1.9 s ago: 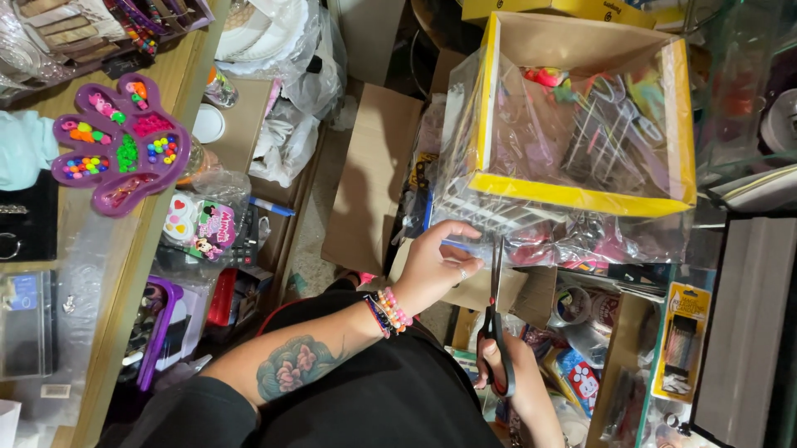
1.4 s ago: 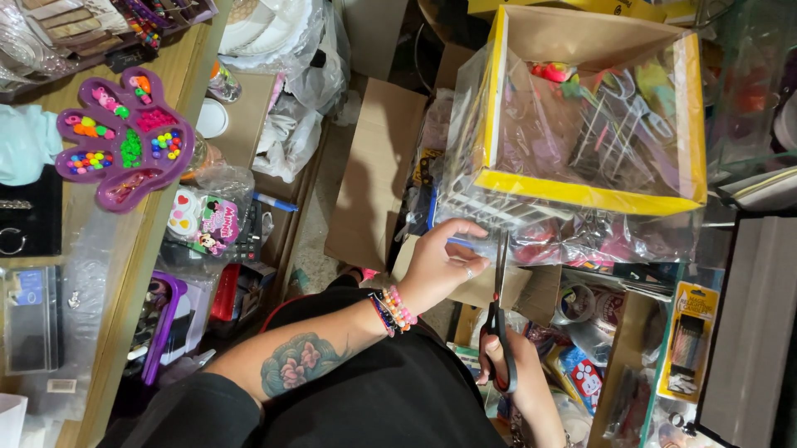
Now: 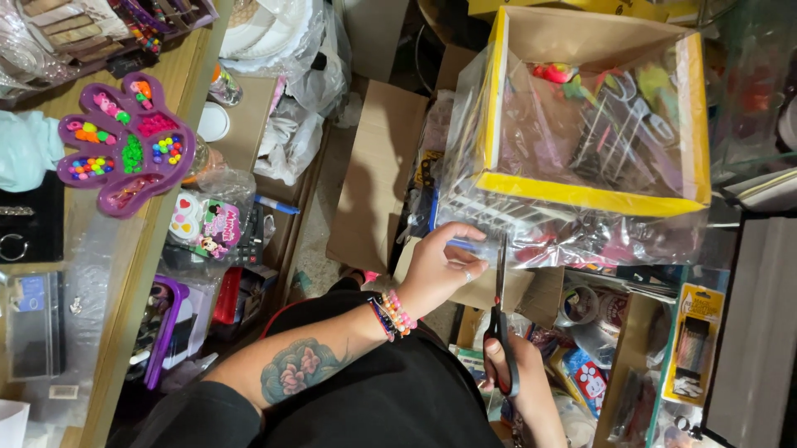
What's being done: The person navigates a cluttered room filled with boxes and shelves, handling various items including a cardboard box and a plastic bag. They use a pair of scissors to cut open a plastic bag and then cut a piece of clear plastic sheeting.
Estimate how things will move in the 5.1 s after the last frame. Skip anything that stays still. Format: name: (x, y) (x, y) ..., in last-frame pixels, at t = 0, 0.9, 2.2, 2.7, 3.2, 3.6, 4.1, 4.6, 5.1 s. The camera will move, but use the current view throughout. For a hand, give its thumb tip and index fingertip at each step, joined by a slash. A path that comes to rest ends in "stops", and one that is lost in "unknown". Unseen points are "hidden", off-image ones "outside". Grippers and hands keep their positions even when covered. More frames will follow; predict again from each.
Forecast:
large black-handled scissors: (497, 314) (492, 302) (490, 304) (488, 311) (485, 313) (483, 311) (481, 311) (482, 309) (481, 328)
left hand: (487, 265)/(482, 243) (489, 264)/(484, 247) (490, 269)/(481, 250) (490, 269)/(480, 251) (487, 271)/(478, 252) (484, 275)/(475, 255) (484, 279)/(476, 261) (485, 280)/(476, 258) (482, 273)/(474, 250)
right hand: (487, 337)/(492, 369) (493, 327)/(474, 357) (482, 331)/(477, 358) (492, 346)/(471, 363) (481, 343)/(472, 375) (481, 349)/(464, 359) (482, 343)/(457, 357) (471, 338)/(461, 351) (475, 364)/(470, 385)

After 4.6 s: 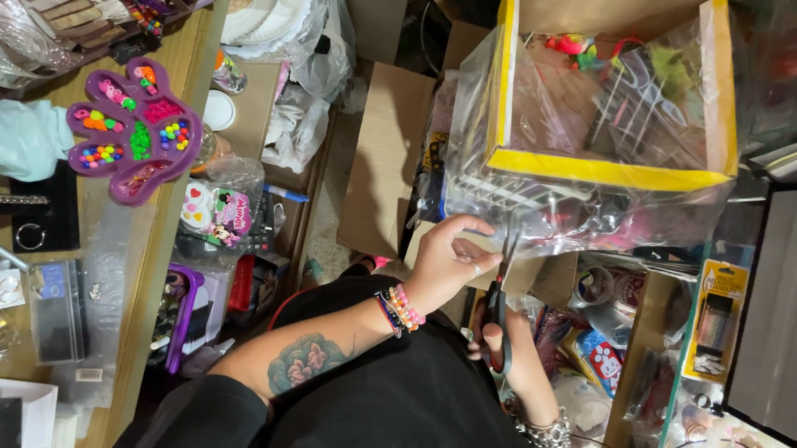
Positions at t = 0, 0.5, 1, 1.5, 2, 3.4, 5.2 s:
large black-handled scissors: (497, 290) (497, 309) (495, 311) (497, 307) (496, 302) (539, 394) outside
left hand: (501, 260)/(491, 238) (498, 253)/(489, 230) (497, 255)/(488, 233) (498, 261)/(489, 240) (495, 267)/(489, 246) (458, 265)/(463, 270) unknown
right hand: (487, 319)/(476, 332) (492, 344)/(486, 366) (487, 345)/(484, 363) (491, 340)/(483, 359) (502, 344)/(475, 344) (515, 414)/(508, 422) outside

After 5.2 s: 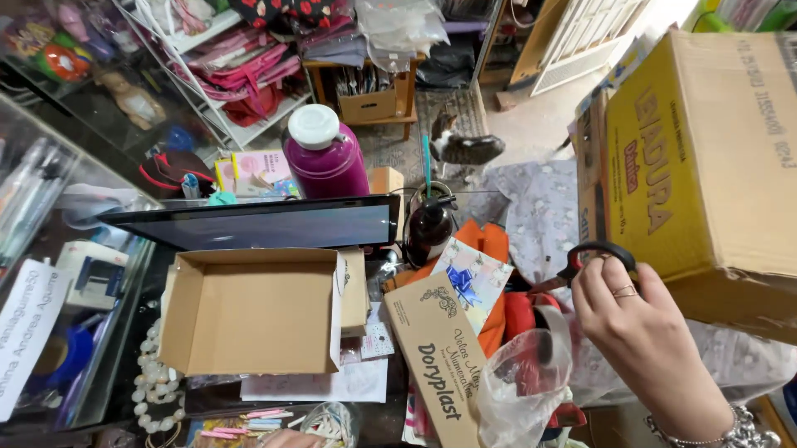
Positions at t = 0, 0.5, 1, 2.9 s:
large black-handled scissors: (570, 274) (580, 282) (551, 268) (592, 311)
right hand: (601, 280)/(595, 270) (597, 294)/(599, 271) (560, 285)/(541, 262) outside

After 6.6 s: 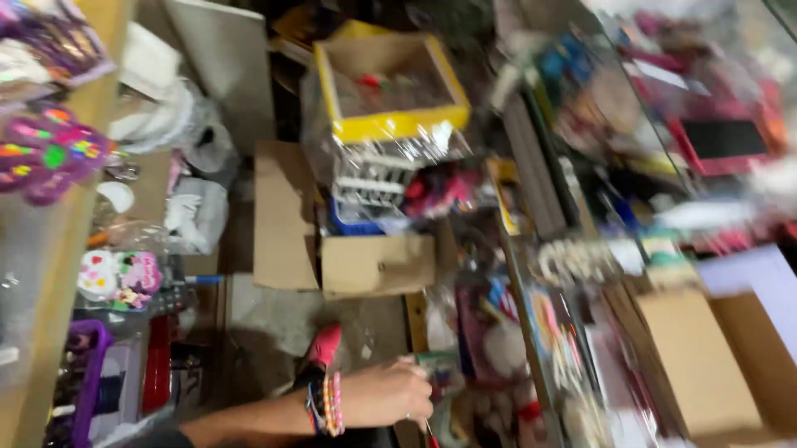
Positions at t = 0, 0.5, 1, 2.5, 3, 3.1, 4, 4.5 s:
small red-handled scissors: (430, 434) (393, 310) (398, 256) (377, 213) (377, 216) (375, 215) (372, 203) (373, 200)
clear plastic sheet: (398, 159) (398, 159) (398, 159) (391, 157) (393, 159) (390, 157) (386, 153) (383, 150)
left hand: (431, 425)/(413, 418) (372, 258)/(380, 254) (354, 187)/(354, 187) (363, 186)/(354, 195) (363, 185)/(359, 192) (362, 181)/(358, 188) stops

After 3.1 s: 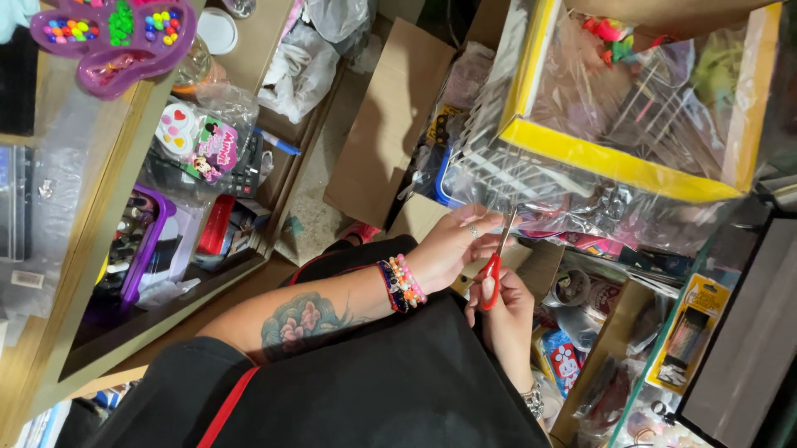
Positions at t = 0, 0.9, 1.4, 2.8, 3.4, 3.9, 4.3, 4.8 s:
left hand: (504, 219)/(493, 220) (504, 220)/(496, 223) (505, 217)/(488, 228) (506, 220)/(496, 229) (508, 224)/(503, 232) (510, 221)/(492, 229) (511, 210)/(508, 209) (512, 216)/(507, 220)
right hand: (488, 277)/(477, 281) (497, 280)/(477, 276) (504, 275)/(478, 268) (501, 291)/(480, 283) (511, 284)/(484, 274) (508, 281)/(484, 276) (482, 281)/(482, 280) (484, 283)/(477, 283)

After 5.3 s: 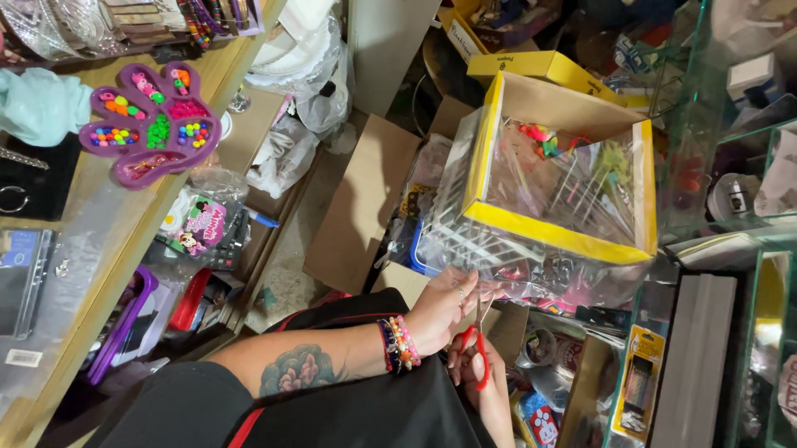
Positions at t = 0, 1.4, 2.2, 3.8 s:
small red-handled scissors: (476, 339) (468, 330) (476, 331) (555, 424)
clear plastic sheet: (517, 265) (523, 266) (514, 262) (497, 252)
left hand: (478, 273)/(474, 285) (479, 276)/(467, 296) (478, 268)/(467, 280) (462, 300)/(465, 281)
right hand: (478, 355)/(453, 349) (463, 341)/(454, 345) (474, 344)/(463, 354) outside/(504, 442)

